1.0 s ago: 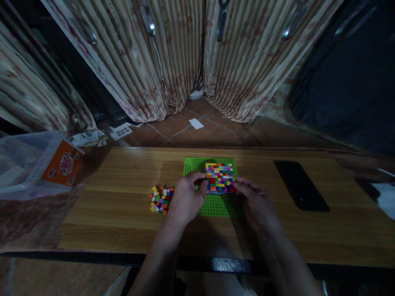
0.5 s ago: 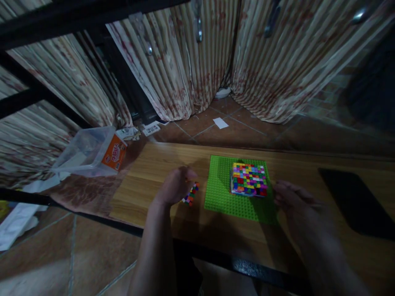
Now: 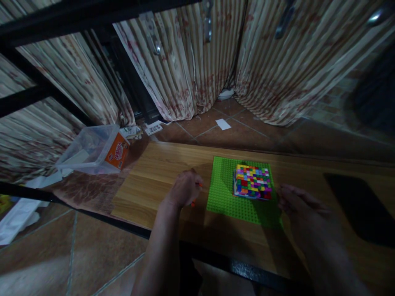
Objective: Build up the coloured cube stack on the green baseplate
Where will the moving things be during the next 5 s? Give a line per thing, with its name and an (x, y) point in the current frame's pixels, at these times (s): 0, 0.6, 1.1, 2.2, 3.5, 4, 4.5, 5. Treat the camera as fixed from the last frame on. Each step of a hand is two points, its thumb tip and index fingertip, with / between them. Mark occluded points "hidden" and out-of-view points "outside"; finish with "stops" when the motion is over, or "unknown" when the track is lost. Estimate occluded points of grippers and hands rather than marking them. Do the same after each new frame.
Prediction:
small orange cube: (202, 185) (208, 185) (215, 185) (262, 190) hidden hidden hidden hidden
left hand: (198, 187)/(203, 188) (204, 184)/(204, 187) (217, 177)/(215, 181) (252, 191)/(254, 189) (238, 184)/(239, 181) (221, 179)/(226, 178) (187, 185)/(193, 184) (191, 184)/(195, 187)
right hand: (279, 189)/(281, 187) (276, 189)/(280, 187) (275, 187)/(276, 186) (266, 194)/(259, 189) (260, 189)/(265, 187) (260, 189)/(267, 187) (272, 189)/(277, 187) (271, 189)/(272, 188)

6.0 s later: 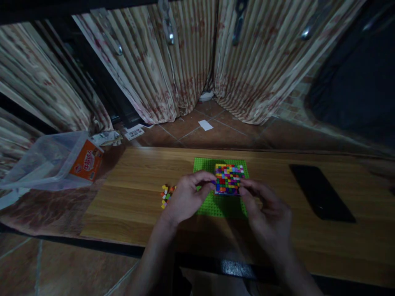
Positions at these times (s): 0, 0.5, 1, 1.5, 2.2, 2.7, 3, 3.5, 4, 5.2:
small purple cube: (214, 183) (229, 193) (246, 186) (239, 187) hidden hidden hidden hidden hidden hidden
left hand: (213, 186)/(218, 184) (232, 196)/(231, 175) (216, 181)/(216, 174) (215, 183)/(218, 178) (215, 184)/(219, 181) (215, 185)/(220, 180) (216, 185)/(220, 183) (216, 185)/(220, 184) (216, 186)/(219, 185) (174, 188)/(182, 192)
right hand: (242, 190)/(240, 184) (232, 198)/(222, 189) (247, 190)/(244, 187) (242, 190)/(237, 187) (245, 187)/(245, 184) (240, 185)/(246, 184) (241, 186)/(246, 185) (241, 188)/(246, 185) (240, 186)/(245, 184) (244, 187)/(247, 184)

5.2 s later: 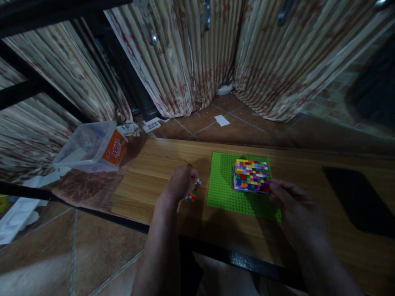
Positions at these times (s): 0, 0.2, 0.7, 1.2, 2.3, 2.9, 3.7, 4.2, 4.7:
small yellow cube: hidden hidden (252, 188) (271, 184) hidden hidden hidden hidden hidden
left hand: (192, 179)/(200, 184) (198, 174)/(203, 178) (256, 189)/(255, 176) (253, 177)/(252, 173) (239, 179)/(240, 177) (238, 179)/(239, 178) (233, 179)/(234, 178) (193, 182)/(199, 182) (194, 181)/(201, 183)
right hand: (269, 184)/(271, 182) (271, 183)/(274, 182) (257, 194)/(246, 179) (274, 188)/(270, 185) (265, 183)/(265, 187) (268, 183)/(270, 188) (268, 184)/(269, 189) (273, 185)/(272, 188) (272, 184)/(272, 187)

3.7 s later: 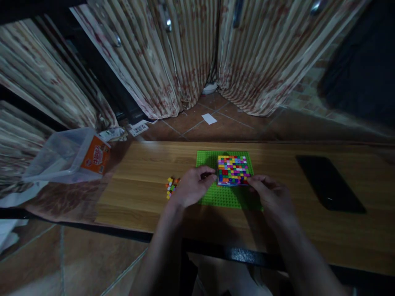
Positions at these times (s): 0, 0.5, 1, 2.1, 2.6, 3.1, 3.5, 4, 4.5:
left hand: (214, 177)/(217, 175) (178, 183)/(184, 182) (179, 183)/(187, 183) (238, 186)/(238, 182) (216, 174)/(216, 170) (218, 177)/(219, 171) (218, 178)/(219, 173) stops
right hand: (246, 177)/(248, 182) (251, 178)/(251, 181) (250, 177)/(251, 180) (252, 180)/(249, 179) (249, 177)/(248, 177) (246, 177)/(248, 175) (252, 177)/(252, 175) (248, 177)/(249, 174) (249, 176)/(249, 173)

